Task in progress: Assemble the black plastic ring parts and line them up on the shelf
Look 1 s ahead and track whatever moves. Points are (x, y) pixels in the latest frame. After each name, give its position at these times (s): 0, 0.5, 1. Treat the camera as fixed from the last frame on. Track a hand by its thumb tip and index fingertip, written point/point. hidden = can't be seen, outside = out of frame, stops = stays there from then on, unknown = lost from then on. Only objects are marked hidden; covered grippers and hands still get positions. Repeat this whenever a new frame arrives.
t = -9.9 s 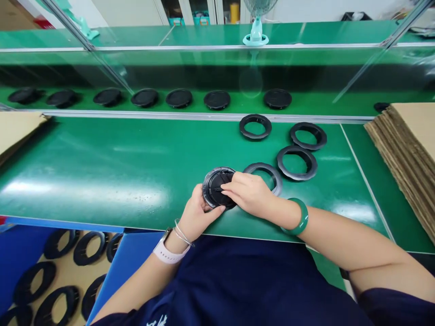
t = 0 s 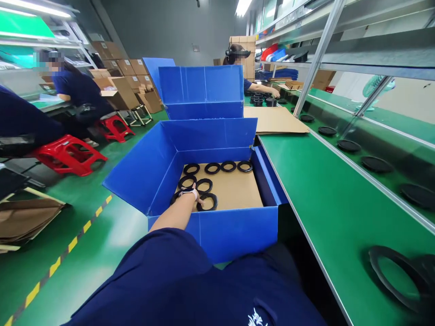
bunch of black plastic rings: (197, 192) (202, 191) (242, 177)

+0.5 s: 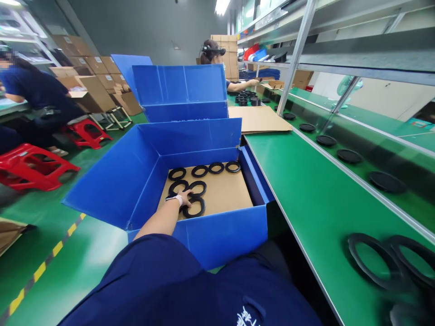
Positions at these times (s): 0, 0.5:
bunch of black plastic rings: (190, 197) (230, 179)
left hand: (195, 201)/(190, 192) (227, 175)/(225, 173)

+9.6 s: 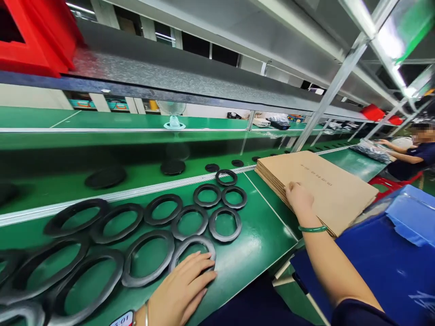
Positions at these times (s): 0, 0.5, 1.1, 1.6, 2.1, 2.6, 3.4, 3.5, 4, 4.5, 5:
black plastic ring: (190, 223) (190, 223) (190, 223) (190, 223) (194, 223) (195, 224) (196, 223) (196, 223) (197, 223) (197, 221) (197, 228)
black plastic vent disc: (212, 168) (212, 168) (212, 168) (205, 169) (207, 197) (197, 216) (196, 220) (197, 221) (198, 220) (197, 219) (197, 226)
left hand: (198, 285)/(217, 275) (207, 285)/(205, 275) (184, 234)/(194, 227) (178, 240)/(191, 234) (188, 219)/(188, 221) (202, 238)/(186, 221) (202, 238)/(187, 224) (201, 239)/(187, 226) (203, 239)/(188, 225) (203, 239)/(184, 222) (195, 231)/(186, 222)
right hand: (286, 187)/(290, 186) (240, 174)/(239, 172) (221, 169)/(219, 169) (206, 170)/(205, 169) (211, 194)/(208, 195) (202, 219)/(197, 221) (203, 220)/(199, 225) (203, 221)/(200, 227) (205, 221)/(193, 216) (204, 207)/(199, 203) (201, 215)/(203, 213)

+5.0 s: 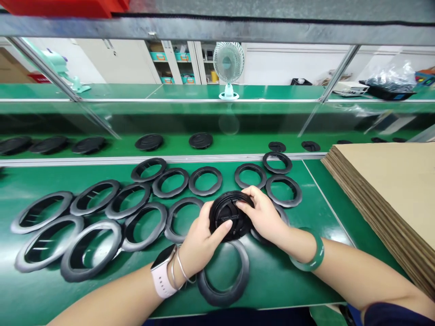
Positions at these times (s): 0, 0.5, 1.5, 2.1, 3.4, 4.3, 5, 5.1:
black plastic ring: (232, 216) (230, 218) (232, 137) (219, 144) stops
black plastic vent disc: (232, 216) (230, 218) (232, 137) (219, 144) stops
black plastic ring: (205, 181) (205, 181) (214, 190) (222, 202) (229, 212) stops
black plastic vent disc: (277, 147) (277, 147) (277, 147) (267, 145) (231, 207) (231, 210) stops
black plastic ring: (184, 219) (184, 219) (184, 219) (184, 219) (183, 212) (193, 201) stops
left hand: (229, 219)/(221, 203) (227, 218)/(224, 207) (206, 196)/(209, 195) (223, 208)/(218, 199) (231, 228)/(226, 204) (231, 229)/(224, 208) stops
right hand: (238, 203)/(242, 200) (230, 219)/(234, 205) (237, 139)/(235, 133) (269, 148)/(267, 145) (235, 207)/(232, 209) (236, 211)/(233, 212) (237, 214)/(230, 205) (237, 213)/(230, 205)

